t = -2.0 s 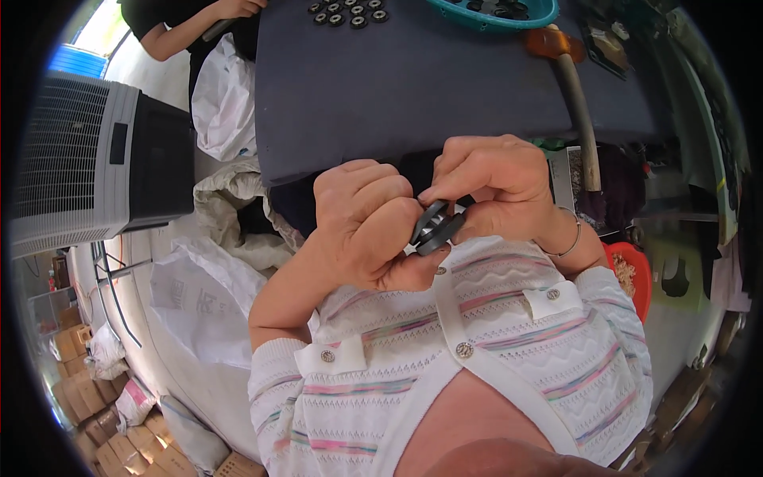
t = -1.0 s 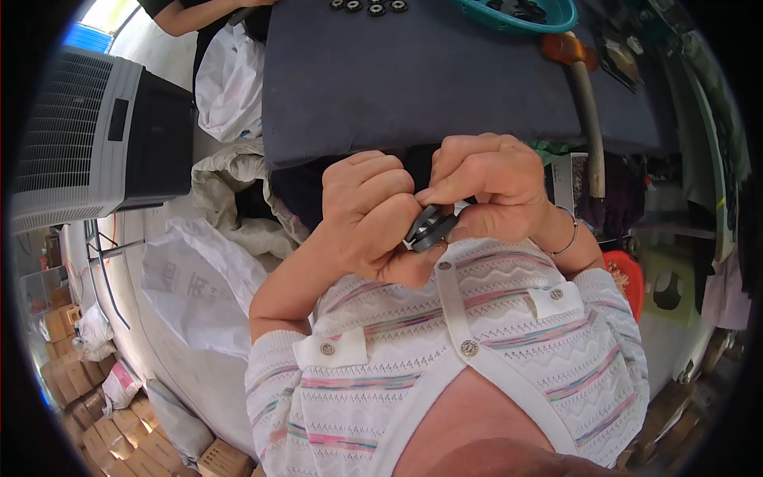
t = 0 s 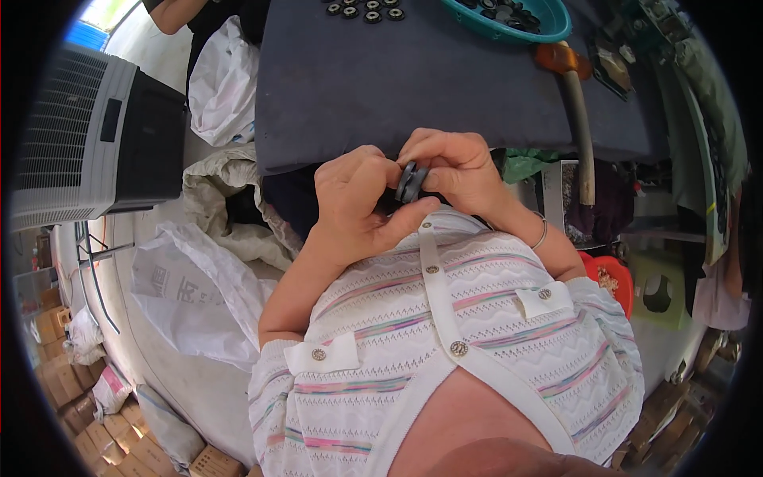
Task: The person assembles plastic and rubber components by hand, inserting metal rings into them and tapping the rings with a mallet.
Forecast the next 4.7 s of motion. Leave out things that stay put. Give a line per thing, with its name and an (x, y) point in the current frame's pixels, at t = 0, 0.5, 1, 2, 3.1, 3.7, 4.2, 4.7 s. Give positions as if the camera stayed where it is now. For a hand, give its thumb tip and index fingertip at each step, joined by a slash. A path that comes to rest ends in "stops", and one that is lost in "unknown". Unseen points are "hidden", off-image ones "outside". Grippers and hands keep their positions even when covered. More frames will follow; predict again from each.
orange-headed mallet with wooden handle: (573, 93) (573, 93) (573, 93) (573, 93) (571, 86) (533, 104) (401, 88) (470, 83)
black wheel with metal bearing: (405, 182) (413, 215) (439, 232) (440, 210) (380, 102) stops
black round plastic cap: (416, 185) (417, 223) (443, 237) (444, 212) (380, 99) stops
left hand: (429, 200)/(390, 189) (426, 230)/(387, 213) (456, 232)/(407, 225) (453, 210)/(407, 215) (370, 96)/(361, 81) (349, 85)/(352, 77) (337, 80)/(345, 70) (377, 104)/(372, 80)
right hand: (430, 184)/(405, 162) (434, 237)/(420, 195) (467, 245)/(445, 210) (472, 200)/(441, 193) (570, 103)/(583, 91) (527, 132)/(534, 89) (430, 113)/(407, 67) (474, 107)/(471, 64)

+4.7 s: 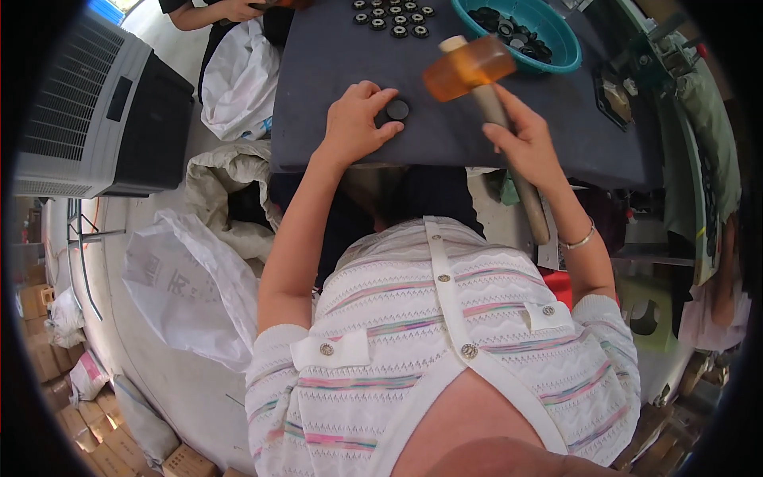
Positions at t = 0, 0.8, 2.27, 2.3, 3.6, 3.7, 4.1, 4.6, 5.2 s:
orange-headed mallet with wooden handle: (489, 105) (593, 129) stops
black wheel with metal bearing: (397, 111) (242, 171) hidden hidden hidden hidden hidden hidden hidden
black round plastic cap: (397, 109) (244, 169) hidden hidden hidden hidden hidden hidden hidden
black wheel with metal bearing: (421, 31) (421, 31) (421, 31) (421, 31) (421, 31) (421, 31) (419, 94) (420, 107) (418, 115)
black round plastic cap: hidden hidden hidden hidden hidden hidden hidden (513, 52) (475, 104)
left hand: (395, 116)/(393, 93) (234, 181)/(241, 166) (438, 15)/outside (437, 18)/(427, 2) (371, 36)/(365, 21) (369, 47)/(366, 35) (418, 98)/(407, 84) (421, 111)/(406, 101) (419, 120)/(401, 112)
right hand: (489, 128)/(489, 87) (587, 127)/(593, 121) (482, 93)/(484, 77) (483, 92)/(485, 77) (517, 50)/(516, 45) (520, 37)/(518, 31) (501, 44)/(502, 43) (521, 56)/(513, 47) (479, 107)/(474, 96)

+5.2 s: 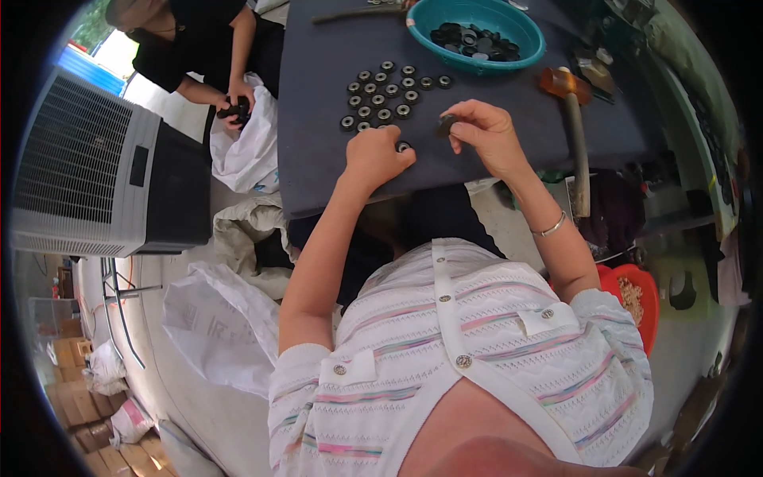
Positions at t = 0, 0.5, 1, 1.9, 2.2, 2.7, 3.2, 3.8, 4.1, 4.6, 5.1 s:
black wheel with metal bearing: (404, 148) (408, 150) (414, 148) (419, 196) (423, 239) (448, 263) (351, 217) hidden hidden hidden hidden
black round plastic cap: (447, 126) (450, 135) (429, 153) (427, 204) (432, 245) (455, 264) (354, 216) hidden hidden hidden hidden
black wheel with metal bearing: (383, 133) (383, 133) (383, 133) (383, 133) (383, 133) (383, 133) (383, 133) (383, 133) (386, 133) (387, 140) (401, 153)
left hand: (408, 151)/(391, 147) (415, 154)/(399, 148) (412, 150)/(423, 153) (427, 209)/(416, 195) (429, 249)/(396, 239) (451, 262)/(409, 263) (355, 221)/(343, 233) (338, 153)/(337, 146) (383, 138)/(381, 125) (387, 144)/(384, 133) (404, 158)/(399, 152)
right hand: (451, 128)/(444, 118) (456, 133)/(453, 127) (441, 151)/(437, 142) (434, 210)/(421, 176) (441, 256)/(423, 216) (464, 262)/(443, 243) (405, 212)/(387, 199) (463, 103)/(458, 98) (482, 44)/(483, 39) (478, 55)/(477, 51) (444, 147)/(438, 138)

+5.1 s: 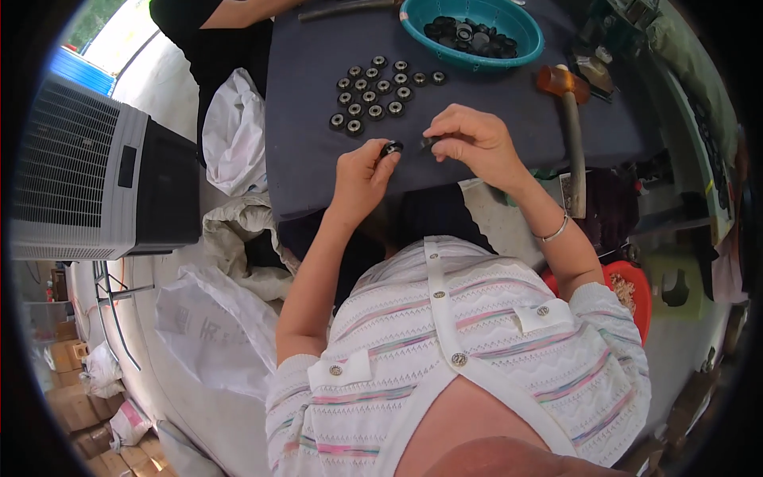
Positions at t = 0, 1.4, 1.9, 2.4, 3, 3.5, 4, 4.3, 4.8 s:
black wheel with metal bearing: (391, 150) (411, 196) (400, 215) (418, 278) (366, 232) hidden hidden hidden hidden
black round plastic cap: (429, 142) (418, 204) (405, 223) (427, 281) (373, 233) hidden hidden hidden hidden
black wheel with metal bearing: (354, 126) (354, 126) (354, 126) (354, 126) (354, 126) (354, 126) (355, 127) (357, 138) (360, 146)
left hand: (394, 155)/(389, 149) (424, 211)/(419, 185) (405, 220)/(391, 209) (416, 270)/(380, 272) (378, 231)/(361, 222) (257, 219)/(270, 213) (359, 137)/(354, 125) (360, 139)/(353, 129) (368, 149)/(355, 140)
right hand: (437, 145)/(430, 136) (434, 204)/(430, 190) (419, 227)/(406, 195) (433, 287)/(412, 248) (385, 232)/(367, 209) (441, 138)/(430, 125) (478, 37)/(476, 32) (446, 46)/(450, 40) (443, 29)/(441, 26)

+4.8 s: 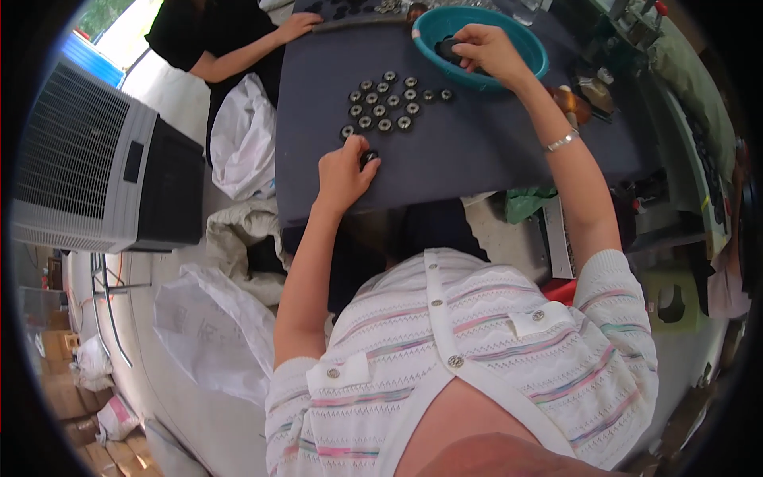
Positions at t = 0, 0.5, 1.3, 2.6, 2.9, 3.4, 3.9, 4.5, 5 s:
black wheel with metal bearing: (370, 159) (409, 171) (419, 205) (440, 289) (409, 232) (400, 231) (377, 228) hidden hidden
black round plastic cap: (449, 49) (421, 181) (425, 214) (447, 291) (415, 236) (406, 235) (383, 229) hidden hidden
left hand: (377, 162)/(366, 152) (406, 175)/(413, 170) (432, 223)/(421, 201) (441, 285)/(404, 283) (423, 243)/(400, 235) (415, 245)/(397, 230) (390, 241)/(374, 251) (310, 157)/(309, 150) (351, 131)/(344, 126)
right hand: (456, 49)/(453, 46) (430, 181)/(428, 172) (437, 216)/(440, 198) (457, 294)/(434, 274) (427, 242)/(415, 219) (416, 235)/(409, 219) (399, 221)/(388, 222) (462, 133)/(452, 129) (478, 64)/(478, 62)

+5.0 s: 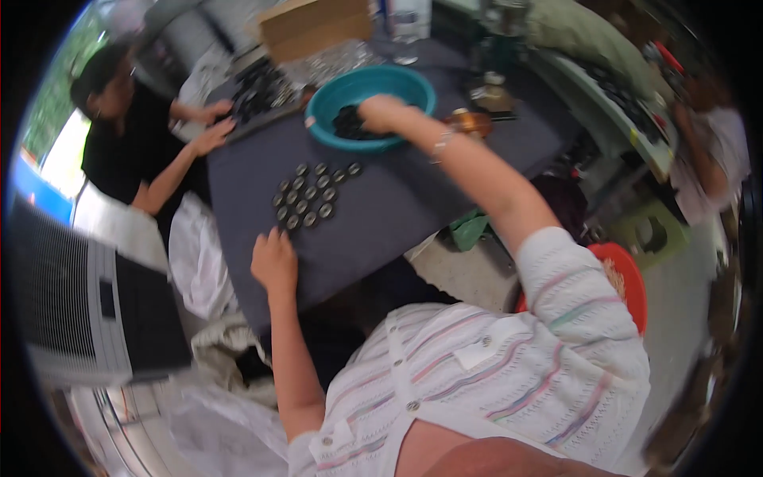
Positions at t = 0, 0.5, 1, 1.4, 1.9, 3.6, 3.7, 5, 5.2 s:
black wheel with metal bearing: (281, 243) (282, 245) (285, 247) (290, 242) (292, 244) (342, 268) (343, 269) (376, 335) (375, 335)
black round plastic cap: hidden hidden hidden hidden hidden (351, 272) (351, 274) (383, 336) (383, 335)
left hand: (283, 235)/(276, 232) (285, 242)/(279, 243) (290, 243)/(283, 245) (296, 239)/(288, 241) (298, 242)/(290, 243) (334, 272)/(343, 258) (334, 274)/(343, 260) (385, 334)/(358, 348) (385, 332)/(358, 344)
right hand: (370, 126)/(371, 124) (352, 139)/(347, 134) (348, 143)/(346, 136) (349, 138)/(346, 134) (367, 130)/(360, 127) (360, 268)/(355, 257) (360, 269)/(355, 258) (392, 339)/(378, 326) (388, 331)/(374, 324)

